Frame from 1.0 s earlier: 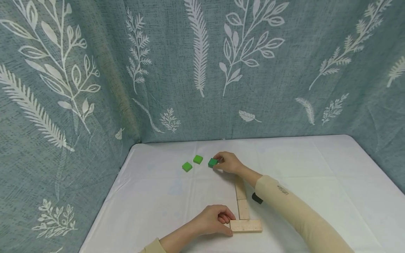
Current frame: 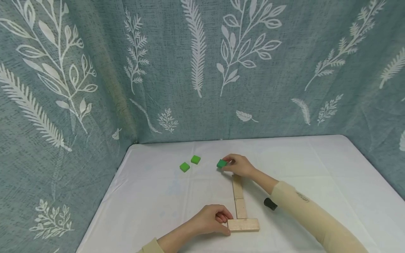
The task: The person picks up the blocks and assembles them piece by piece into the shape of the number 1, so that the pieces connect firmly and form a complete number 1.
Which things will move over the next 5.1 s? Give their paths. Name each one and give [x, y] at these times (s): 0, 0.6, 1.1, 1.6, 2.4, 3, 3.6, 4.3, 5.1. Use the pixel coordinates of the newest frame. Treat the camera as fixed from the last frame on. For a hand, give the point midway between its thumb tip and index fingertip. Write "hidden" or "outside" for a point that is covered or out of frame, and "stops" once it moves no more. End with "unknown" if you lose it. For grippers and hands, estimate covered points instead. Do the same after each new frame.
dark green square block: [221, 164] [228, 166] [233, 168] stops
right hand: [214, 163] [221, 165] [225, 166] stops

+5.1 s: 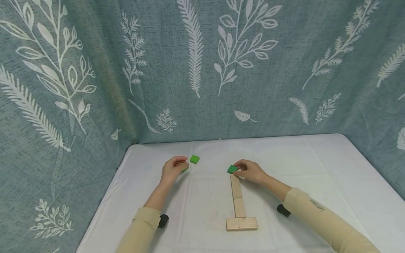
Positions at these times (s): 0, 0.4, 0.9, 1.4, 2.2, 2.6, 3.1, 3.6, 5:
light green square block: [185, 169] [185, 169] [183, 166] [183, 166] [185, 166] [189, 166] [198, 167] [206, 168] [223, 172]
left hand: [180, 160] [177, 161] [177, 163] [177, 164] [178, 165] [182, 165] [190, 166] [198, 167] [215, 171]

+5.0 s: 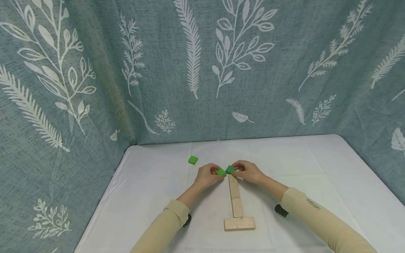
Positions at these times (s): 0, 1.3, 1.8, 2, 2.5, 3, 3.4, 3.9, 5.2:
left hand: [213, 171] [215, 172] [215, 172] [215, 172] [210, 167] [201, 159] [195, 158] [186, 157] [186, 160]

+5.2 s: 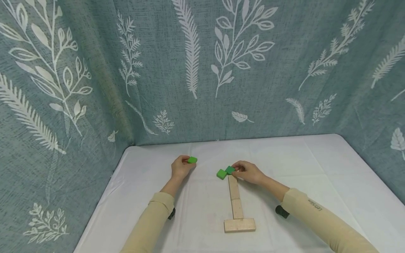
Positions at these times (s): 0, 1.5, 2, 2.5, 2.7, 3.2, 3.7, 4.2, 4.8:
light green square block: [192, 160] [196, 160] [198, 162] [201, 164] [203, 166] [208, 170] [212, 173] [213, 176] [214, 177]
left hand: [185, 160] [188, 159] [189, 161] [192, 164] [194, 166] [198, 170] [203, 172] [205, 175] [206, 177]

